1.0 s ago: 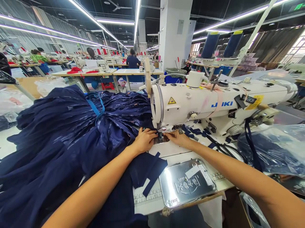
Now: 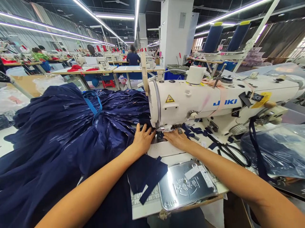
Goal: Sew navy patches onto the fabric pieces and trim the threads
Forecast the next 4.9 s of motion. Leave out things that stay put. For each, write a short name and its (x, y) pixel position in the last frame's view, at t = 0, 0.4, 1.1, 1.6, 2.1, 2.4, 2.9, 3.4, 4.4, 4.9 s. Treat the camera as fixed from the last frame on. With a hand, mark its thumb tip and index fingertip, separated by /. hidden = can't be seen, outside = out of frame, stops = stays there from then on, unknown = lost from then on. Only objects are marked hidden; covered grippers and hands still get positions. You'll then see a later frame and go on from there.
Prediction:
navy fabric piece: (146, 127) (147, 124) (143, 132) hidden hidden hidden hidden hidden hidden hidden
navy fabric piece: (146, 170) (146, 170) (140, 171) (163, 177) (162, 163) (156, 167) (151, 175) (151, 176) (153, 171) (154, 170)
small navy patch: hidden hidden hidden (188, 138) (173, 142) (171, 142) (161, 138) (162, 139) (160, 135) (160, 134)
left hand: (148, 138)/(157, 133) (150, 135)/(156, 131) (127, 141)/(133, 138) (153, 159)/(152, 164) (162, 149)/(160, 155) (161, 145)/(164, 148) (157, 156)/(163, 152) (159, 154)/(163, 153) (160, 149)/(163, 149) (161, 146)/(163, 144)
right hand: (164, 136)/(164, 137) (163, 135)/(163, 135) (167, 136)/(164, 136) (189, 139)/(191, 140) (174, 145)/(175, 146) (173, 143)/(173, 144) (165, 140)/(165, 143) (165, 141)/(165, 143) (168, 139)/(161, 139) (169, 138)/(161, 136)

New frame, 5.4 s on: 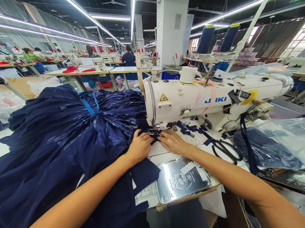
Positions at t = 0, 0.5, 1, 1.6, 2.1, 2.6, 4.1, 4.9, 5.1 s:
navy fabric piece: (142, 147) (145, 145) (143, 144) (143, 143) (143, 134) (140, 128) (143, 127) hidden hidden
navy fabric piece: (144, 174) (144, 174) (144, 174) (144, 174) (144, 174) (144, 174) (144, 174) (149, 160) (149, 150)
small navy patch: hidden hidden hidden hidden hidden hidden hidden (173, 129) (169, 138)
left hand: (149, 142)/(155, 142) (152, 145)/(158, 141) (148, 145)/(157, 142) (148, 143)/(156, 141) (146, 138)/(156, 136) (150, 141)/(150, 137) (154, 143)/(152, 136) (161, 158)/(155, 163) (159, 148)/(158, 153)
right hand: (161, 141)/(158, 141) (163, 141)/(159, 143) (162, 142)/(159, 144) (160, 142)/(158, 142) (161, 138)/(158, 136) (160, 132)/(160, 133) (164, 136)/(161, 134) (173, 135)/(171, 137) (169, 136)/(167, 135)

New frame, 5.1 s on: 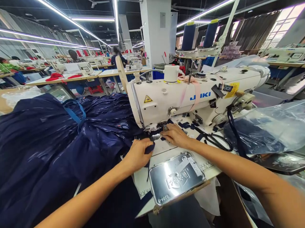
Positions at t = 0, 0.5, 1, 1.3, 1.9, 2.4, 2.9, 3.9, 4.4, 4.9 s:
navy fabric piece: (140, 154) (137, 156) (134, 156) (133, 155) (137, 151) (137, 147) (138, 146) (134, 145) (135, 143) (134, 142)
small navy patch: (163, 139) (163, 139) (152, 139) (152, 139) (151, 138) stops
left hand: (152, 151)/(152, 155) (151, 157)/(156, 148) (150, 160)/(155, 153) (150, 158)/(155, 154) (150, 152)/(152, 152) (152, 149)/(153, 149) (151, 146)/(153, 145) (144, 148)/(152, 143) stops
right hand: (162, 136)/(160, 135) (163, 141)/(164, 141) (156, 140)/(156, 144) (156, 140)/(156, 143) (157, 142)/(152, 142) (159, 139)/(152, 140) (160, 137)/(151, 138) (156, 143)/(152, 145) stops

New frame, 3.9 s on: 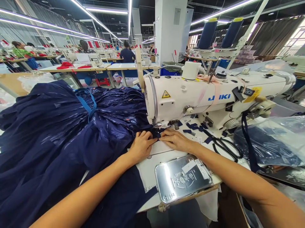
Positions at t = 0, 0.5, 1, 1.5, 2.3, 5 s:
navy fabric piece: (146, 139) (145, 139) (145, 138) (144, 133) (140, 126) (138, 130)
left hand: (150, 144)/(158, 140) (149, 144)/(158, 141) (148, 143)/(157, 139) (146, 137)/(155, 135) (146, 133)/(151, 132) unknown
right hand: (163, 141)/(159, 142) (162, 141)/(159, 142) (161, 141)/(159, 141) (162, 139)/(158, 136) (161, 132)/(162, 134) (161, 131)/(158, 131)

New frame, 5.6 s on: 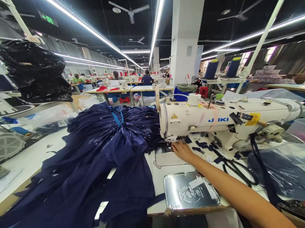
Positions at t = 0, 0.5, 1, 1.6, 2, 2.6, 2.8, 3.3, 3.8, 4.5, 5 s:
navy fabric piece: hidden (139, 189) (139, 189) (135, 178) (145, 173) (144, 179) (141, 179) (154, 178) (153, 176) (160, 175) (162, 166)
right hand: (173, 146)/(171, 145) (174, 147)/(174, 147) (174, 147)/(174, 148) (138, 153)/(134, 151) (155, 148)/(153, 150) (154, 166)/(146, 162) (148, 152)/(146, 145) (144, 127)/(143, 129) (151, 152)/(149, 145) (198, 153)/(199, 156) (198, 147)/(197, 151)

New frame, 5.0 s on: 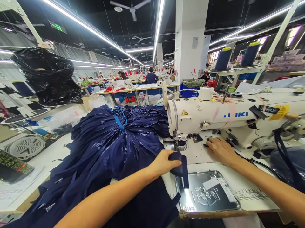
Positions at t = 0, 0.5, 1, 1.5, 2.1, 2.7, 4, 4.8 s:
navy fabric piece: (173, 165) (171, 154) (169, 156) (169, 156) (169, 157) (170, 156) (170, 156) (171, 153)
small navy patch: (206, 146) (187, 151) (185, 152) (185, 153) (184, 153) (185, 152) (186, 151) (180, 145)
left hand: (180, 164)/(179, 167) (178, 159)/(180, 160) (179, 166)/(182, 159) (179, 166)/(182, 159) (179, 167)/(181, 160) (178, 166)/(181, 159) (178, 165)/(183, 159) (175, 161)/(183, 157)
right hand: (211, 144)/(209, 149) (191, 150)/(187, 151) (188, 154)/(183, 155) (191, 153)/(188, 157) (184, 150)/(189, 154) (188, 151)/(188, 154) (188, 151)/(189, 154) (184, 148)/(184, 151)

